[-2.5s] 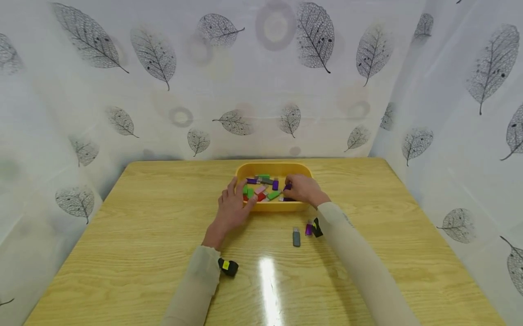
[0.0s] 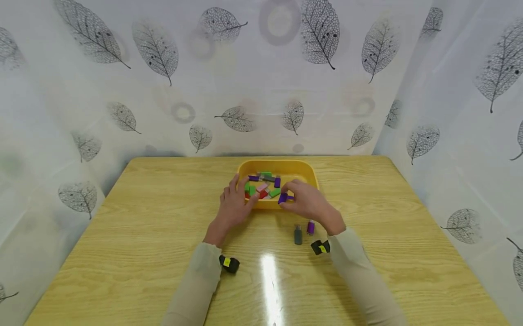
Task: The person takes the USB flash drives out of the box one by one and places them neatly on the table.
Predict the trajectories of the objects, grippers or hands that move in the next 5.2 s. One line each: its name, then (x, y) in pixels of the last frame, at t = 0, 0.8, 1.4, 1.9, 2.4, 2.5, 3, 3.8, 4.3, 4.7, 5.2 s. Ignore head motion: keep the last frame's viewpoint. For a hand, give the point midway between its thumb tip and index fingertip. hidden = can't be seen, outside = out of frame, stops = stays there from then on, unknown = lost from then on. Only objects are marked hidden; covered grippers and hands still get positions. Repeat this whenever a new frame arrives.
purple USB flash drive: (283, 197) (282, 206) (280, 217) (281, 224) stops
right hand: (281, 201) (280, 211) (277, 221) (279, 230) (279, 231) (278, 232) (278, 231) (278, 231) (276, 229) (276, 227) (275, 222)

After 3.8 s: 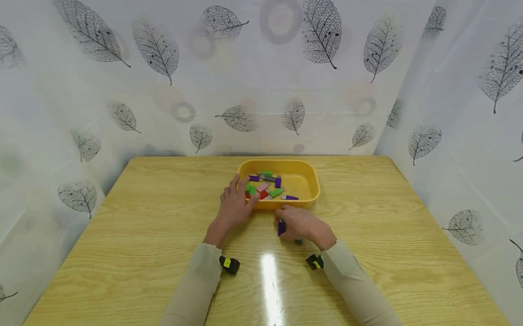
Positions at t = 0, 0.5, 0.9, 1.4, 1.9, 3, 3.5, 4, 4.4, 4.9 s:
right hand: (278, 232) (277, 230) (277, 227) (276, 222) (276, 215) (279, 209) (282, 206) (284, 203) (286, 199) (286, 196)

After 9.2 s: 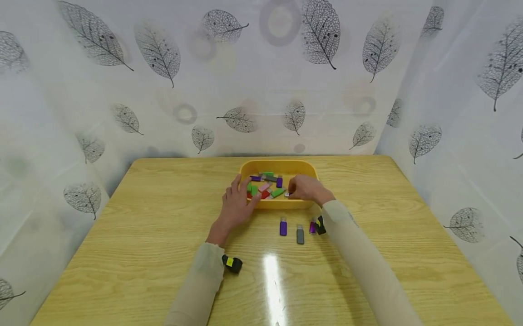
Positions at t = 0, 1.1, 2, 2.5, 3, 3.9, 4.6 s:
purple USB flash drive: (290, 195) (290, 191) (291, 187) (291, 186) (291, 185) (295, 181) (305, 192)
right hand: (288, 196) (288, 195) (286, 188) (287, 188) (287, 186) (289, 181) (299, 192)

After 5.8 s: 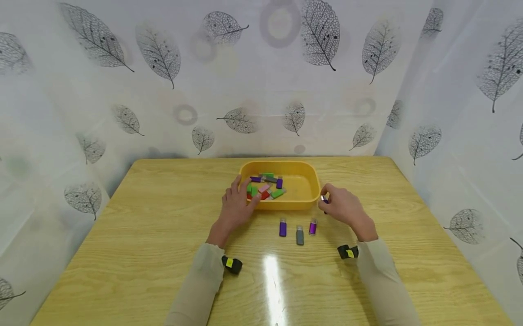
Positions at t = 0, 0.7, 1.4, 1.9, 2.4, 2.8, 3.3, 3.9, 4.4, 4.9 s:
purple USB flash drive: (325, 201) (332, 227) (330, 230) (329, 230) stops
right hand: (321, 200) (326, 220) (324, 221) (322, 222) (322, 224) (320, 225) (318, 210) (307, 200) (302, 194) (299, 191)

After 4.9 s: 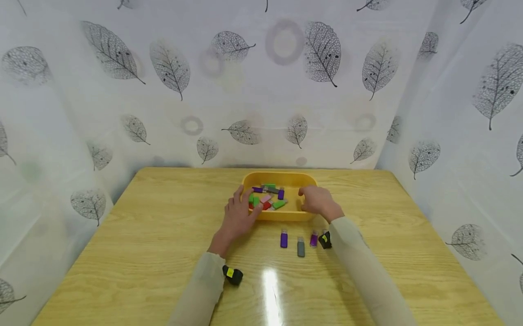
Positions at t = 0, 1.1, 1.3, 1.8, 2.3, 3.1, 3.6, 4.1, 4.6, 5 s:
right hand: (301, 202) (304, 206) (304, 206) (300, 207) (298, 206) (285, 208) stops

